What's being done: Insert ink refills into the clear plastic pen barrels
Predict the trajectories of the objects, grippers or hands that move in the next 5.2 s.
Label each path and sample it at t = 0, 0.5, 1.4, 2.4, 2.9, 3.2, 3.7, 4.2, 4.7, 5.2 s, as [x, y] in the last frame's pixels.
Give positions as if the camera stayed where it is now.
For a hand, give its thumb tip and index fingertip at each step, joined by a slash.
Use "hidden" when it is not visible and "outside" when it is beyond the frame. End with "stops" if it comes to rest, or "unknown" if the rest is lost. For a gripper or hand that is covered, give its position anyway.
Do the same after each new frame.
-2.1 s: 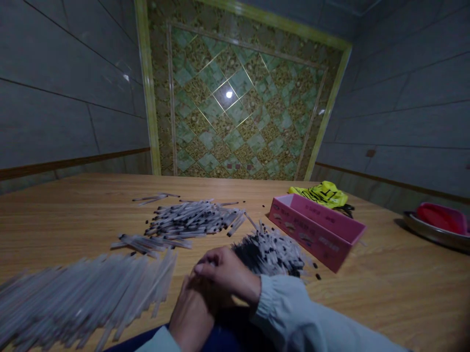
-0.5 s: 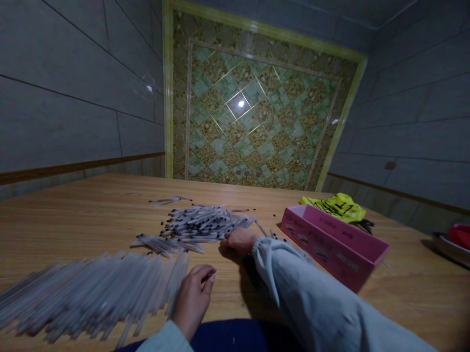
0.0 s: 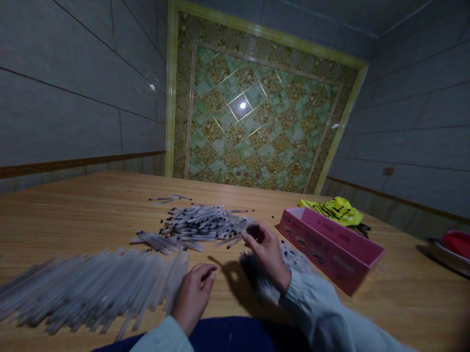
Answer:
clear plastic pen barrel: [238, 240] [224, 273] [219, 276] [216, 276] [215, 275] [214, 275] [215, 275] [216, 275] [194, 265] [214, 262]
thin ink refill: hidden hidden hidden hidden hidden hidden hidden hidden [251, 276] [274, 267]
left hand: [214, 273]/[220, 268] [226, 278]/[225, 268] [219, 271]/[218, 274] [220, 272]/[219, 276] [220, 272]/[219, 276] [221, 273]/[219, 276] [221, 271]/[219, 276] [222, 272]/[220, 276] [197, 259]/[195, 257] [216, 270]/[217, 268]
right hand: [243, 235]/[246, 234] [247, 284]/[249, 285] [248, 285]/[244, 299] [240, 295]/[243, 294] [241, 293]/[240, 302] [240, 296]/[240, 302] [239, 301]/[241, 302] [242, 296]/[243, 299] [273, 285]/[271, 292] [279, 267]/[282, 270]

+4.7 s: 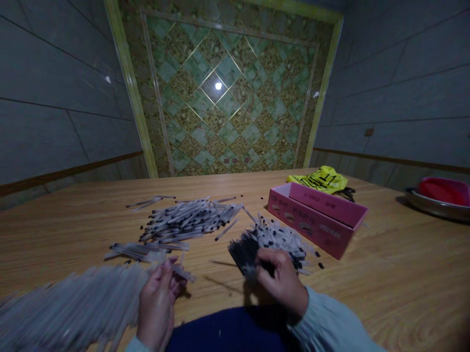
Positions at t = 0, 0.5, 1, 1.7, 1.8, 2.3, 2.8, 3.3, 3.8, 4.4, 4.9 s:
clear plastic pen barrel: [175, 268] [198, 259] [205, 274] [208, 293] [208, 294] [199, 279] [197, 273] hidden hidden hidden hidden
thin ink refill: [236, 265] [263, 249] hidden hidden hidden hidden hidden hidden hidden hidden hidden
clear plastic pen barrel: [226, 230] [226, 230] [226, 230] [226, 230] [226, 230] [226, 230] [226, 230] [226, 230] [222, 229] [214, 253] [207, 284]
left hand: [175, 263]/[177, 259] [199, 268]/[203, 264] [207, 279]/[216, 274] [212, 291]/[216, 300] [212, 292]/[215, 303] [203, 276]/[201, 298] [198, 277]/[205, 265] [136, 273]/[139, 273] [160, 269]/[161, 274] [188, 268]/[191, 260] [211, 293]/[221, 283]
right hand: [260, 269]/[258, 276] [267, 248]/[271, 250] [263, 242]/[261, 235] [231, 289]/[240, 307] [230, 291]/[239, 309] [257, 257]/[253, 254] [274, 237]/[271, 231] [246, 245]/[244, 245] [217, 240]/[216, 243] [236, 246]/[240, 246] [232, 279]/[233, 280]

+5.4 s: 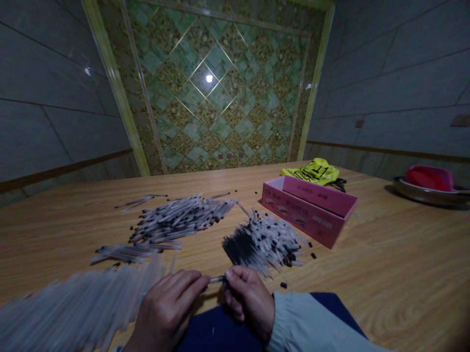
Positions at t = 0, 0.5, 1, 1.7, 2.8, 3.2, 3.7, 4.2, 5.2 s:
clear plastic pen barrel: [198, 283] [195, 286] [194, 288] [194, 290] [189, 284] [192, 285] [165, 256] [164, 264] [178, 269]
thin ink refill: hidden hidden hidden hidden [212, 278] [216, 283] [263, 241] hidden hidden
left hand: [195, 293]/[209, 283] [195, 293]/[209, 287] [197, 293]/[210, 288] [195, 293]/[209, 287] [193, 287]/[203, 282] [194, 290]/[205, 286] [172, 269]/[178, 249] [171, 261]/[169, 257] [180, 258]/[176, 253]
right hand: [227, 269]/[225, 288] [219, 285]/[223, 280] [219, 286]/[226, 283] [220, 291]/[222, 285] [231, 279]/[234, 276] [225, 284]/[227, 287] [266, 241]/[269, 248] [266, 225]/[269, 228] [244, 240]/[244, 238]

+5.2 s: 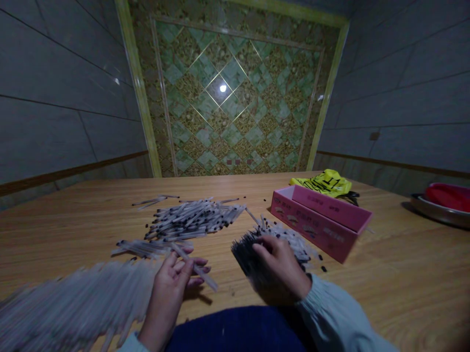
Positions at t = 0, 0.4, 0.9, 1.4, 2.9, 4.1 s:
clear plastic pen barrel: [195, 267] [206, 274] [206, 275] [189, 295] [183, 301] hidden
left hand: [195, 257]/[190, 253] [210, 267]/[204, 263] [214, 269]/[206, 266] [194, 263]/[198, 273] [175, 262]/[176, 291] unknown
right hand: [254, 246]/[254, 244] [224, 293]/[217, 321] [218, 307]/[224, 319] [224, 322]/[227, 333] [214, 326]/[220, 351] [271, 238]/[267, 231]

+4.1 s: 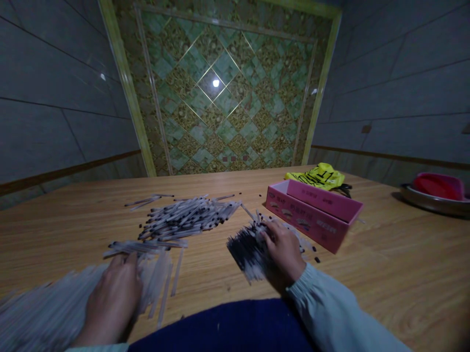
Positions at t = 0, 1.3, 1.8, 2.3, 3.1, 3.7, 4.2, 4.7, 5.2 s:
bunch of clear pens with black ends: [200, 212] [200, 212] [194, 208] [202, 218] [205, 234] stops
clear pen with black ends: hidden hidden hidden hidden hidden hidden [182, 259] [182, 268] [176, 275]
clear pen with black ends: hidden hidden hidden hidden hidden hidden [221, 257] [224, 265] [192, 277]
right hand: [265, 232]/[262, 226] [244, 232]/[238, 225] [177, 226]/[178, 208] [184, 240]/[186, 220] [193, 289]/[193, 265] [224, 264]/[215, 254] [217, 297]/[212, 286] [225, 284]/[223, 275] [213, 294]/[208, 297]

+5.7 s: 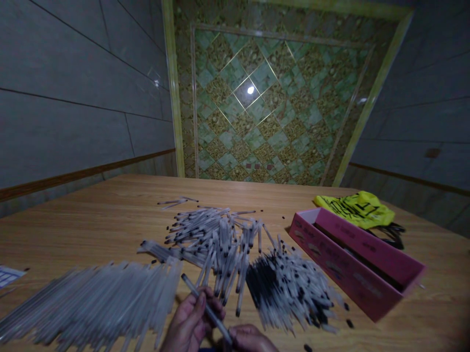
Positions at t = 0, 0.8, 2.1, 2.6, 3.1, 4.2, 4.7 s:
clear pen with black ends: [195, 316] [196, 348] [197, 351] hidden hidden hidden hidden
left hand: [209, 295]/[212, 294] [211, 297]/[212, 301] [213, 299]/[215, 304] [214, 301]/[216, 306] [211, 310]/[210, 312] [213, 306]/[213, 311] [209, 305]/[209, 305]

